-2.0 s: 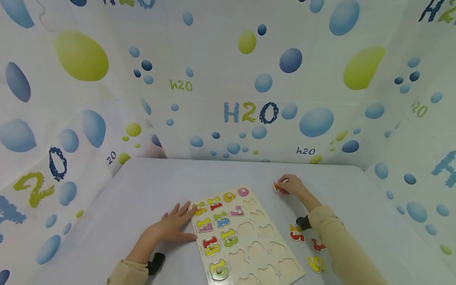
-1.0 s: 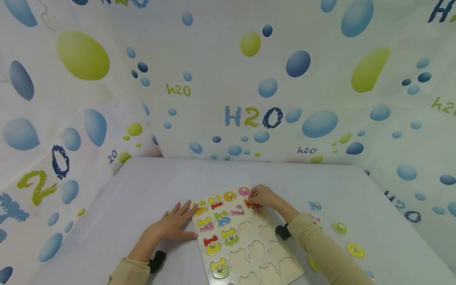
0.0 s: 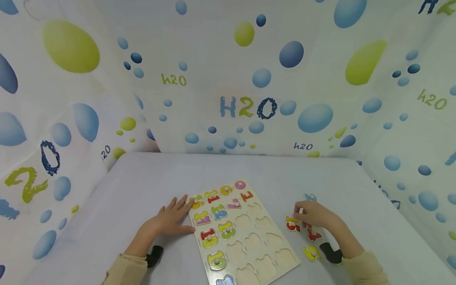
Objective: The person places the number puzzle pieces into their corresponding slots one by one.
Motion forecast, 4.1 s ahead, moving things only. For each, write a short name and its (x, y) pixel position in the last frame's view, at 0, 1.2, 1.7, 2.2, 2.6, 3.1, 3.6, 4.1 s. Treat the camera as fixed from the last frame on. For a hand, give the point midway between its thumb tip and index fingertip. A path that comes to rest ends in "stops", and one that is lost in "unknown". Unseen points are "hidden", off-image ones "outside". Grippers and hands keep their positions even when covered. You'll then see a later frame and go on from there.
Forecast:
orange and red number 15 piece: (293, 224) (253, 221) (231, 247) (241, 276) stops
pink and yellow number 14 piece: (307, 213) (307, 213) (307, 213) (307, 213) (307, 213) (305, 213) (304, 213) (262, 218)
right hand: (288, 216) (248, 222) (227, 248) (237, 276) (237, 278) (280, 211) (298, 214) (257, 218)

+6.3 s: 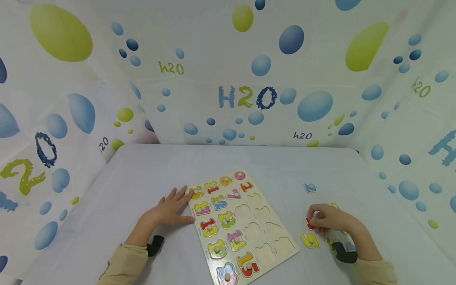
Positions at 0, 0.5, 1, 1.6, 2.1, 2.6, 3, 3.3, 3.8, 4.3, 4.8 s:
red number 4 piece: (311, 223) (282, 219) (271, 229) stops
yellow number 5 piece: (310, 240) (310, 240) (310, 240) (310, 240) (308, 241) (299, 227) (272, 222) (275, 241) (281, 246) stops
right hand: (303, 223) (276, 219) (265, 227) (273, 223) (303, 241) (293, 228) (268, 223) (271, 240) (277, 248) (277, 248) (283, 244)

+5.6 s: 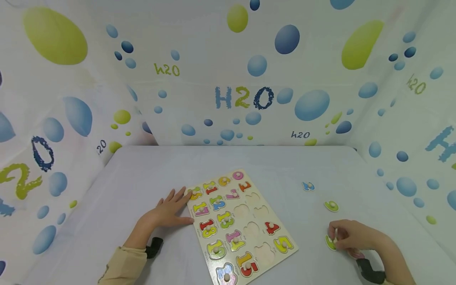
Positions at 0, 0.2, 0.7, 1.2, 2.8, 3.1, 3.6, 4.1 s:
green number 3 piece: (331, 241) (329, 240) (265, 211) (260, 213) stops
yellow number 8 piece: (346, 226) (346, 226) (346, 226) (346, 226) (346, 226) (342, 224) (285, 204) (242, 213)
right hand: (328, 244) (323, 240) (264, 212) (255, 213) unknown

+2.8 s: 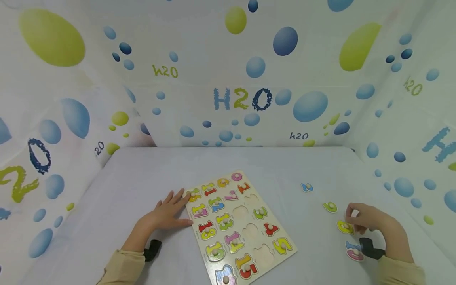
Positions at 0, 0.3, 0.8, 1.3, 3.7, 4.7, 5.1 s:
yellow number 8 piece: (345, 227) (341, 225) (284, 205) (241, 214) stops
green number 9 piece: (330, 207) (330, 207) (330, 207) (330, 207) (327, 206) (249, 233) (248, 232)

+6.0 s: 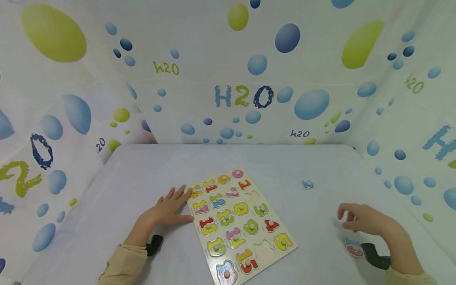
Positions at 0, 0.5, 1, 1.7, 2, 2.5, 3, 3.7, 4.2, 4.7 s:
blue and pink number 10 piece: (353, 248) (351, 245) (307, 224) (263, 249) stops
blue number 2 piece: (308, 184) (308, 184) (308, 184) (308, 184) (308, 184) (308, 184) (308, 184) (299, 184) (257, 192) hidden
right hand: (332, 223) (343, 243) (299, 224) (256, 251) (257, 253) (257, 253) (294, 180) (294, 182) (254, 190) unknown

